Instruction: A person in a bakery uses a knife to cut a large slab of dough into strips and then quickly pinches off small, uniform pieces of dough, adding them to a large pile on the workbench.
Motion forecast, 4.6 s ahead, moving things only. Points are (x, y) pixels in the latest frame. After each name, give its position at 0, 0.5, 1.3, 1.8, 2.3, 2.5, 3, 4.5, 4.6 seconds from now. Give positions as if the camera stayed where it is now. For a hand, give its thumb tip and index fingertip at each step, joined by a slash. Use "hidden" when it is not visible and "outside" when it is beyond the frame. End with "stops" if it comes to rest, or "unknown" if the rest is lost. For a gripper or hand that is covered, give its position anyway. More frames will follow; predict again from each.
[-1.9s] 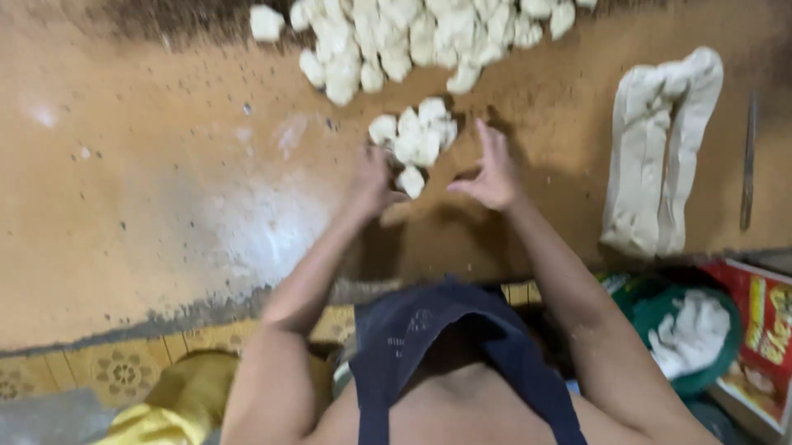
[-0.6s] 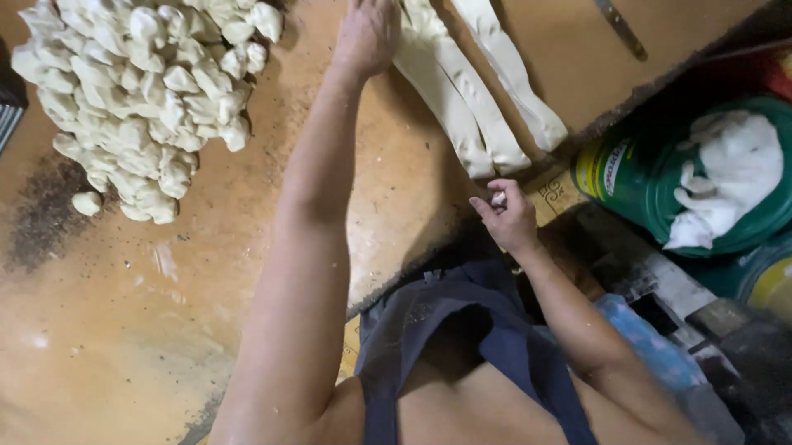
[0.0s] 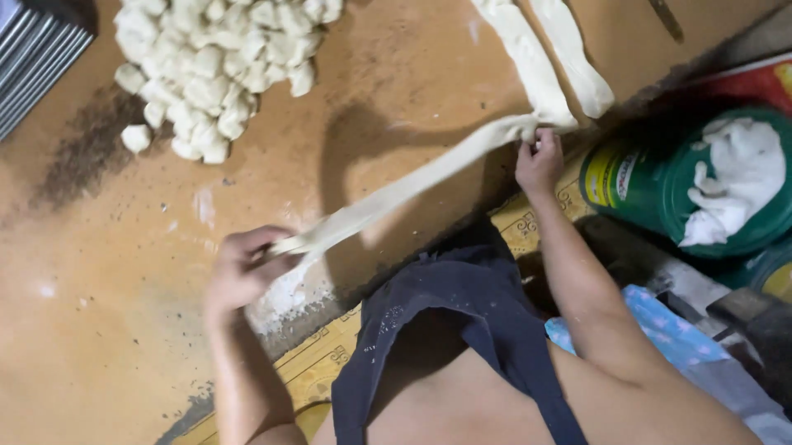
long dough strip: (408, 188) (298, 257) (318, 247) (285, 261) (276, 269) (290, 260) (262, 256) (280, 253) (275, 257)
left hand: (303, 256)/(304, 244) (365, 223)/(356, 200) (379, 202)/(375, 217) (324, 197)/(329, 189) (327, 212)/(292, 176) (339, 201)/(329, 200) (315, 217)/(284, 178) (328, 224)/(327, 233) (316, 237)/(315, 226)
right hand: (519, 144)/(530, 139) (311, 237)/(314, 218) (350, 175)/(364, 164) (301, 206)/(303, 192) (308, 230)/(308, 212) (307, 219)/(304, 194) (297, 229)/(298, 220) (292, 211)/(302, 200) (309, 203)/(295, 174)

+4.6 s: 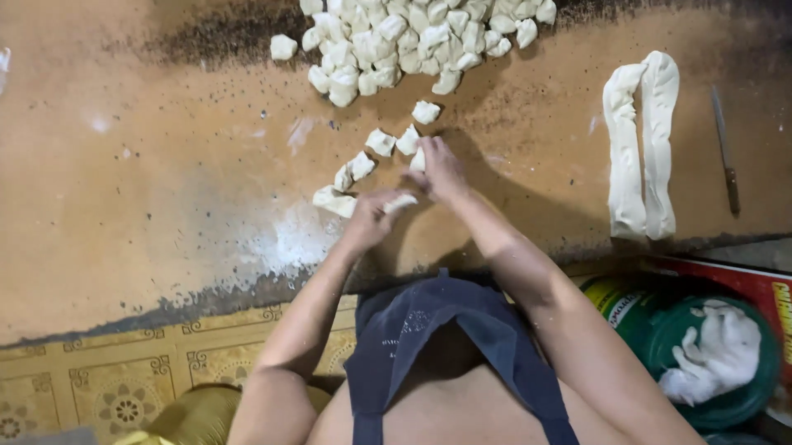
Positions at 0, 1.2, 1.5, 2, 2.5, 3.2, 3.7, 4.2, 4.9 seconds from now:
long dough strip: (349, 206) (409, 190) (447, 209) (415, 163) (440, 169) (413, 132) (523, 128) (540, 136) (465, 159)
left hand: (405, 207)/(411, 197) (410, 195)/(417, 176) (440, 217)/(441, 219) (421, 172)/(424, 162) (429, 183)/(440, 115) (434, 135)/(416, 118) (507, 150)/(506, 77) (528, 158)/(539, 144) (460, 197)/(456, 199)
right hand: (405, 178)/(411, 148) (401, 195)/(400, 178) (436, 173)/(451, 168) (403, 172)/(411, 148) (430, 176)/(433, 145) (434, 160)/(450, 112) (518, 141)/(529, 97) (528, 131)/(530, 131) (452, 142)/(466, 146)

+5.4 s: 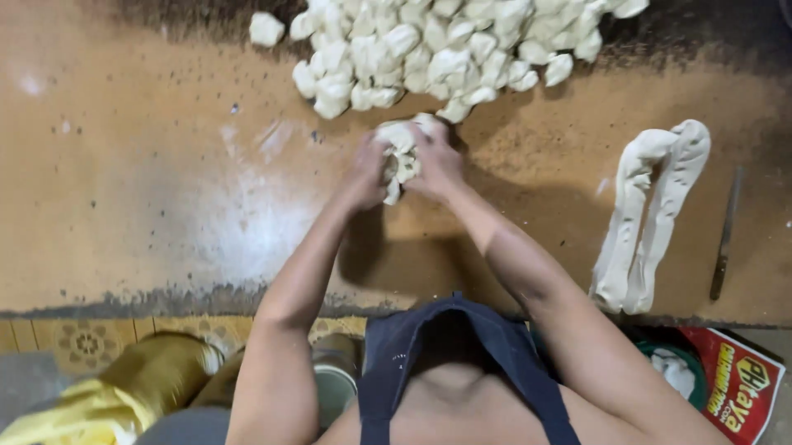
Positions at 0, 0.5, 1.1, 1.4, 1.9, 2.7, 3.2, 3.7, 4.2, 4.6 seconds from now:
long dough strip: (625, 216) (625, 216) (618, 209) (558, 230) (453, 266) (462, 219) (455, 217) (451, 232) (437, 228) (454, 226)
handful of dough pieces: (400, 151) (538, 50) hidden hidden hidden hidden hidden hidden hidden hidden
left hand: (388, 184)/(380, 142) (518, 60)/(532, 41) (624, 291)/(630, 268) (503, 270)/(515, 235) (554, 252)/(533, 211) (573, 257)/(576, 232) (551, 219)/(543, 215) (525, 217)/(530, 199) (511, 228)/(530, 181) (551, 253)/(556, 249)
right hand: (410, 180)/(415, 120) (545, 68)/(564, 17) (623, 162)/(652, 149) (628, 220)/(663, 219) (536, 296)/(546, 280) (542, 164)/(551, 157) (545, 196)/(556, 193) (544, 249)/(546, 230) (518, 231)/(522, 223) (526, 196)/(547, 172)

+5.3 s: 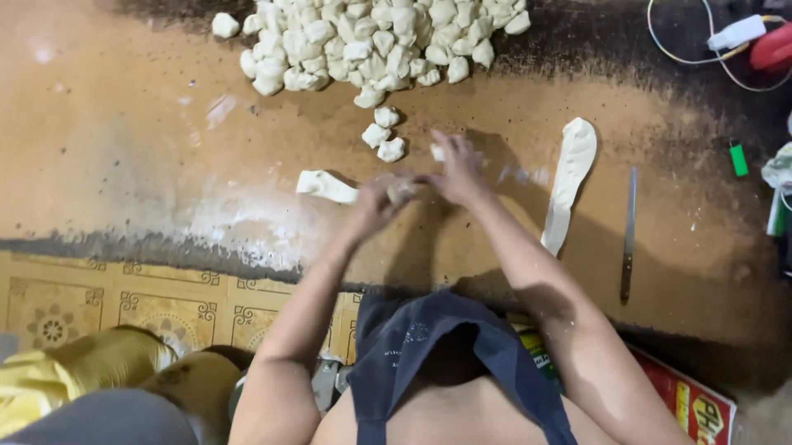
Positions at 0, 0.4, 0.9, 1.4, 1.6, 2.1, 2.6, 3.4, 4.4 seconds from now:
long dough strip: (340, 190) (335, 183) (330, 163) (457, 203) (431, 176) (452, 199) (440, 173) (414, 167) (439, 158)
left hand: (416, 202)/(416, 187) (392, 179)/(395, 180) (372, 174)/(372, 135) (461, 217)/(456, 217) (446, 197)/(449, 159) (457, 206)/(455, 206) (448, 180)/(451, 178) (408, 139)/(390, 124) (445, 169)/(448, 165)
right hand: (412, 172)/(429, 135) (380, 167)/(387, 152) (361, 163)/(358, 155) (453, 171)/(468, 167) (439, 188)/(455, 146) (446, 160)/(463, 157) (436, 173)/(440, 160) (432, 190)/(433, 150) (435, 159)/(441, 148)

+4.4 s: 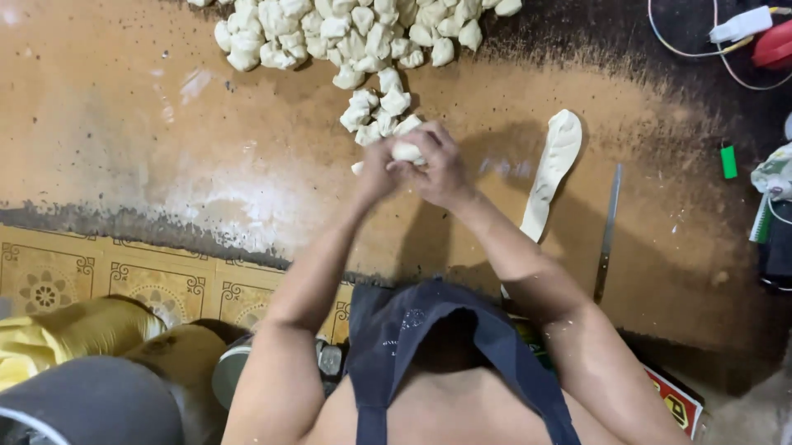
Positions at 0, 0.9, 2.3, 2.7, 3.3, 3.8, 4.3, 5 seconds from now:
long dough strip: (406, 153) (431, 202) hidden hidden hidden hidden hidden hidden
long dough strip: (543, 192) (543, 192) (550, 209) (531, 214) (518, 208) (444, 209) (437, 222) (418, 214)
left hand: (413, 165)/(416, 160) (419, 202)/(429, 197) (541, 268)/(544, 237) (459, 233)/(484, 189) (538, 192)/(538, 152) (495, 209)/(510, 193) (520, 202)/(504, 149) (488, 181)/(480, 141)
right hand: (398, 155)/(406, 143) (416, 157)/(432, 125) (529, 137)/(546, 129) (612, 188)/(630, 197) (515, 175)/(534, 151) (509, 205)/(524, 190) (508, 202)/(510, 186) (468, 198)/(476, 184)

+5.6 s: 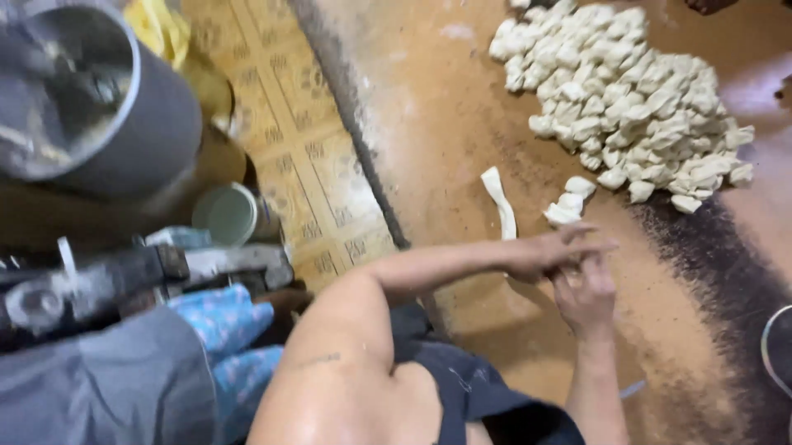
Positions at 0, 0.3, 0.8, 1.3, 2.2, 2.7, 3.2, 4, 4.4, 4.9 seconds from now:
long dough strip: (507, 225) (510, 234) (522, 231) (520, 218) (515, 211) (539, 198) (543, 196) (537, 242) (545, 208) (544, 257)
left hand: (559, 269)/(605, 234) (564, 282)/(559, 284) (573, 256)/(594, 246) (565, 258)/(607, 218) (538, 255)/(532, 251) (527, 209)/(555, 194) (526, 209)/(574, 178) (528, 244)/(540, 239) (531, 220)/(541, 215) (551, 256)/(549, 254)
right hand: (564, 261)/(579, 255) (582, 253)/(592, 266) (576, 248)/(591, 242) (566, 247)/(581, 235) (549, 227)/(559, 237) (547, 198)/(561, 188) (532, 204)/(559, 194) (546, 222)/(595, 212) (543, 203)/(562, 191) (548, 234)/(589, 230)

